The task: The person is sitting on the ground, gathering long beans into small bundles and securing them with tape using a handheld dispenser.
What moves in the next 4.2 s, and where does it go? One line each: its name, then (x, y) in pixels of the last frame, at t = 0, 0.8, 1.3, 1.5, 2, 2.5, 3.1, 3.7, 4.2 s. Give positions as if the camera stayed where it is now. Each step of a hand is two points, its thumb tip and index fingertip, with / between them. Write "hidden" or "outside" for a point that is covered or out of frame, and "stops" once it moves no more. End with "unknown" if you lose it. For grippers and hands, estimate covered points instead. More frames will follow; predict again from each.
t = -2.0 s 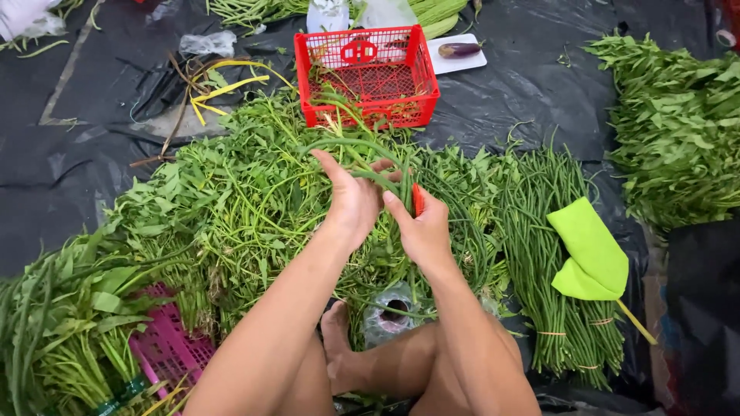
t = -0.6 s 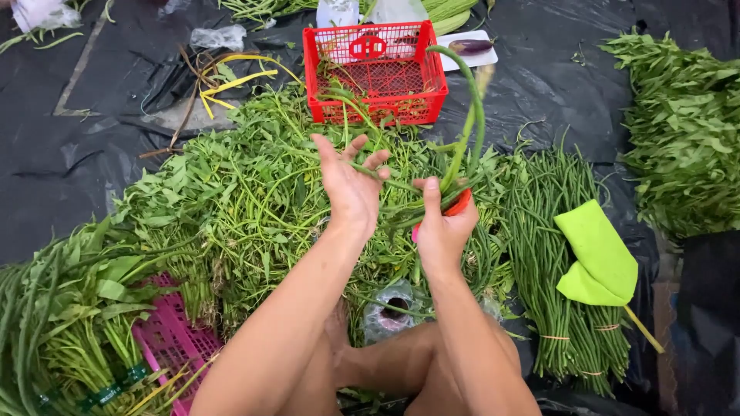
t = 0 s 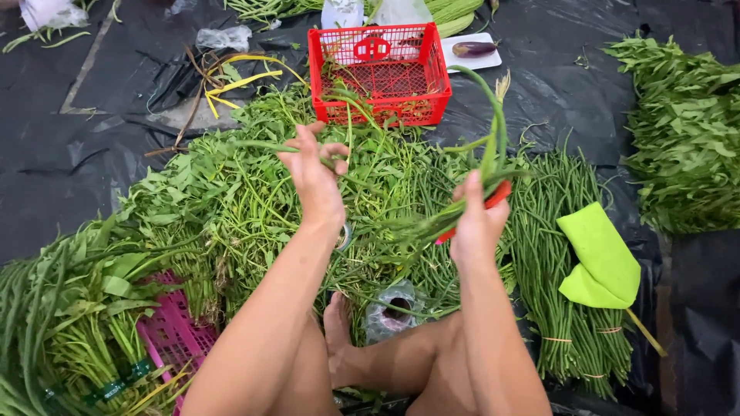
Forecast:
bunch of long beans and green stems: (476, 191) (449, 194) (443, 192) (428, 189) (391, 181) (396, 185) (400, 183) (395, 184) (388, 179)
red and pink utility knife: (483, 206) (466, 211) (461, 209) (448, 209) (418, 210) (422, 214) (429, 209) (430, 203) (425, 204)
left hand: (294, 122)/(309, 127) (431, 211)/(436, 222) (415, 209)/(418, 201) (409, 170)/(420, 174) (372, 155)/(381, 143) (385, 147)/(405, 158) (377, 151)/(397, 166) (375, 154)/(393, 162) (366, 153)/(383, 162)
right hand: (474, 170)/(473, 181) (448, 178)/(446, 183) (431, 189)/(440, 190) (413, 193)/(417, 192) (385, 203)/(391, 217) (387, 195)/(398, 215) (399, 192)/(401, 197) (400, 187)/(403, 201) (401, 190)/(402, 182)

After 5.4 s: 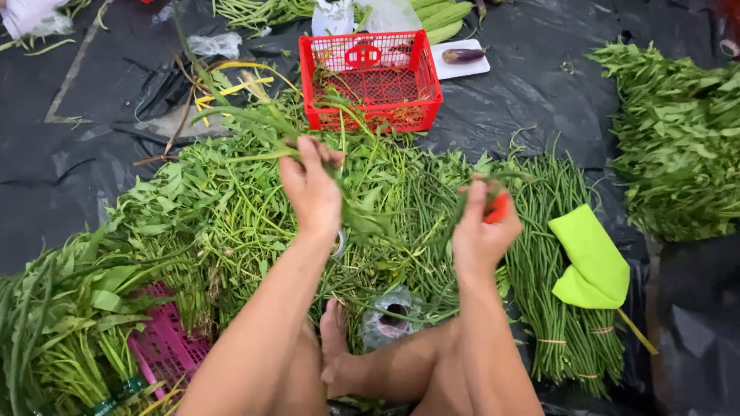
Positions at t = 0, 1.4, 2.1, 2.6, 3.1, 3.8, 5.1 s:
bunch of long beans and green stems: (310, 159) (416, 203) (396, 199) (390, 201) (352, 177) (194, 198) (214, 206)
red and pink utility knife: (495, 210) (452, 195) (430, 201) (430, 205) (428, 195) (362, 259) (369, 266)
left hand: (302, 137)/(318, 141) (416, 241)/(426, 218) (403, 221)/(405, 201) (402, 221)/(403, 211) (370, 184)/(369, 170) (228, 183)/(232, 191) (249, 207)/(247, 202)
right hand: (475, 180)/(469, 180) (443, 180)/(434, 190) (412, 187)/(421, 211) (416, 189)/(414, 207) (418, 181)/(411, 191) (360, 267)/(366, 268) (346, 272)/(345, 268)

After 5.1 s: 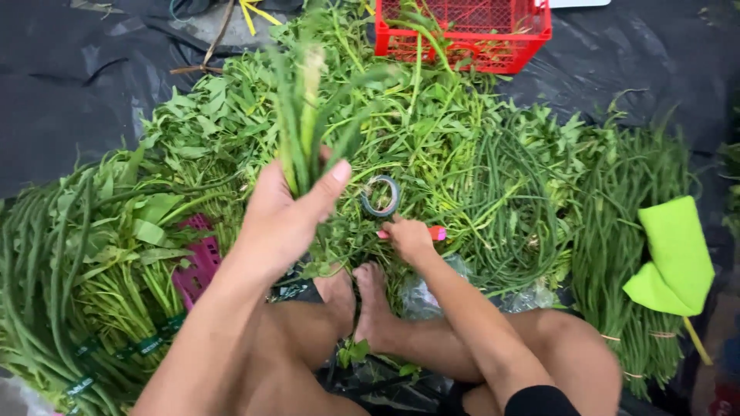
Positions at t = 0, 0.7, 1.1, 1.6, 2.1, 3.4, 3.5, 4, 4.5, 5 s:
bunch of long beans and green stems: (301, 168) (272, 148) (354, 149) (455, 166) (466, 174) (453, 169) (456, 169) (475, 187) (470, 178) (456, 170)
red and pink utility knife: (416, 233) (514, 195) (513, 206) (516, 215) (505, 192) (546, 206) (558, 204) (567, 202) (532, 221) (526, 213)
left hand: (343, 174)/(336, 167) (314, 131)/(301, 132) (393, 159)/(379, 153) (497, 175)/(477, 174) (510, 182)/(492, 196) (494, 188)/(472, 176) (501, 195)/(474, 182) (510, 225)/(494, 205) (518, 188)/(490, 184) (511, 185)/(482, 185)
right hand: (391, 235)/(390, 231) (489, 157)/(486, 173) (516, 152)/(494, 152) (491, 173)/(490, 187) (473, 188)/(505, 157) (545, 162)/(542, 152) (575, 156)/(570, 149) (566, 160)/(567, 161) (493, 203)/(502, 230) (480, 204)/(496, 198)

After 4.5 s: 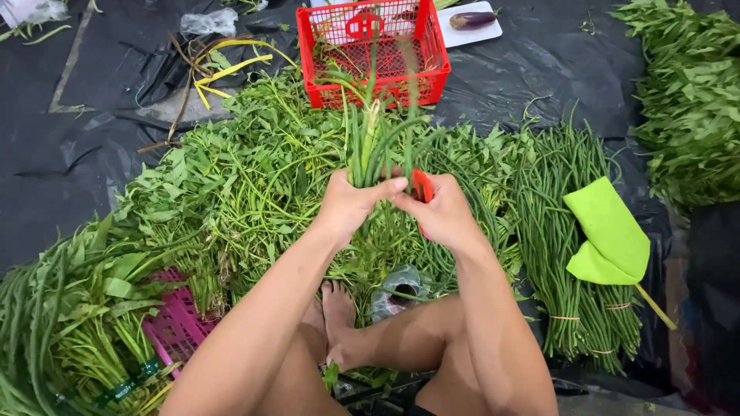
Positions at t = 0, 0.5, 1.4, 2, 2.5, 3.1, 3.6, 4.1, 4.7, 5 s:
bunch of long beans and green stems: (368, 173) (360, 170) (334, 163) (342, 171) (351, 164) (389, 184) (343, 163) (346, 165) (383, 180) (382, 181)
red and pink utility knife: (423, 199) (429, 197) (461, 195) (412, 207) (429, 187) (455, 191) (409, 199) (415, 197) (432, 194) (431, 188)
left hand: (408, 174)/(392, 177) (402, 173)/(383, 178) (373, 152)/(355, 170) (339, 135)/(367, 139) (373, 152)/(377, 163) (419, 186)/(419, 192) (361, 148)/(375, 152) (368, 151)/(377, 163) (409, 174)/(407, 199) (408, 178)/(407, 197)
right hand: (388, 190)/(402, 211) (389, 195)/(403, 188) (431, 179)/(430, 161) (387, 202)/(373, 194) (401, 179)/(395, 156) (456, 151)/(441, 146) (398, 189)/(386, 171) (393, 182)/(398, 163) (401, 185)/(404, 187) (403, 180)/(401, 188)

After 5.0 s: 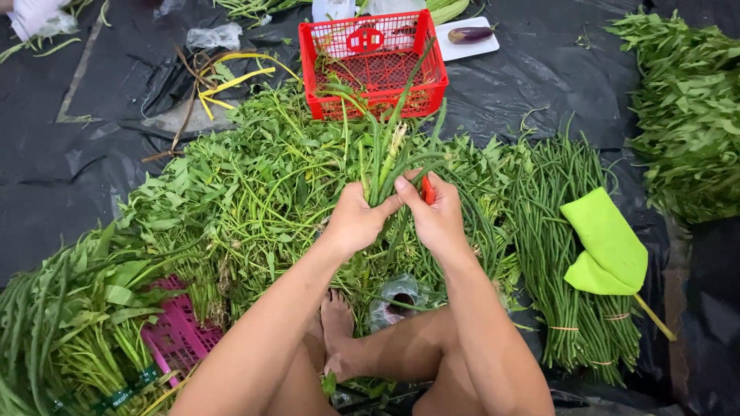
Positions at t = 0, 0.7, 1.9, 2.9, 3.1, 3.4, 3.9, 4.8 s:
bunch of long beans and green stems: (379, 187) (377, 188) (354, 173) (381, 193) (377, 191) (366, 181) (342, 161) (385, 192)
red and pink utility knife: (428, 194) (424, 198) (420, 195) (424, 201) (424, 206) (432, 205) (446, 215) (437, 209)
left hand: (404, 185)/(404, 203) (400, 192)/(395, 205) (382, 172)/(380, 168) (395, 199)/(397, 203) (401, 195)/(403, 189) (397, 183)/(403, 173) (350, 150)/(371, 158) (412, 212)/(410, 185)
right hand: (400, 187)/(398, 195) (402, 178)/(405, 182) (403, 175)/(397, 162) (398, 189)/(400, 197) (398, 177)/(398, 179) (418, 170)/(416, 170) (443, 179)/(434, 181) (418, 181)/(419, 187)

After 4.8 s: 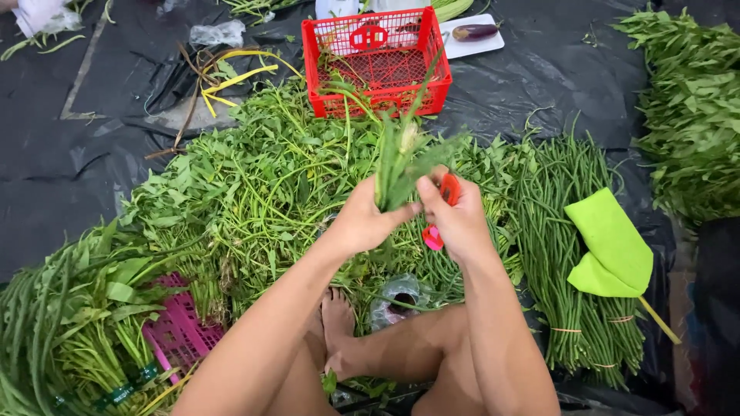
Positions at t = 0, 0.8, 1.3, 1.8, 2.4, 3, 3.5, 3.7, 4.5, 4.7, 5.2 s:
bunch of long beans and green stems: (391, 191) (410, 209) (410, 209) (418, 201) (400, 185) (377, 182) (380, 182) (358, 176) (340, 171) (341, 171) (355, 179)
red and pink utility knife: (443, 208) (505, 188) (500, 193) (486, 194) (483, 194) (466, 199) (484, 194) (485, 195) (496, 195) (489, 199) (440, 212)
left hand: (417, 211)/(416, 184) (418, 232)/(417, 217) (414, 226)/(413, 222) (421, 215)/(415, 226) (415, 199)/(425, 188) (404, 189)/(404, 181) (405, 187)/(412, 172) (393, 168)/(399, 166) (359, 159)/(367, 149) (360, 160)/(368, 149) (392, 174)/(390, 180)
right hand: (424, 179)/(425, 186) (473, 161)/(477, 151) (481, 155)/(480, 153) (498, 147)/(485, 153) (494, 150)/(490, 157) (453, 163)/(456, 157) (477, 159)/(484, 153) (480, 158)/(489, 150) (516, 167)/(527, 144) (502, 174)/(519, 151) (427, 184)/(453, 171)

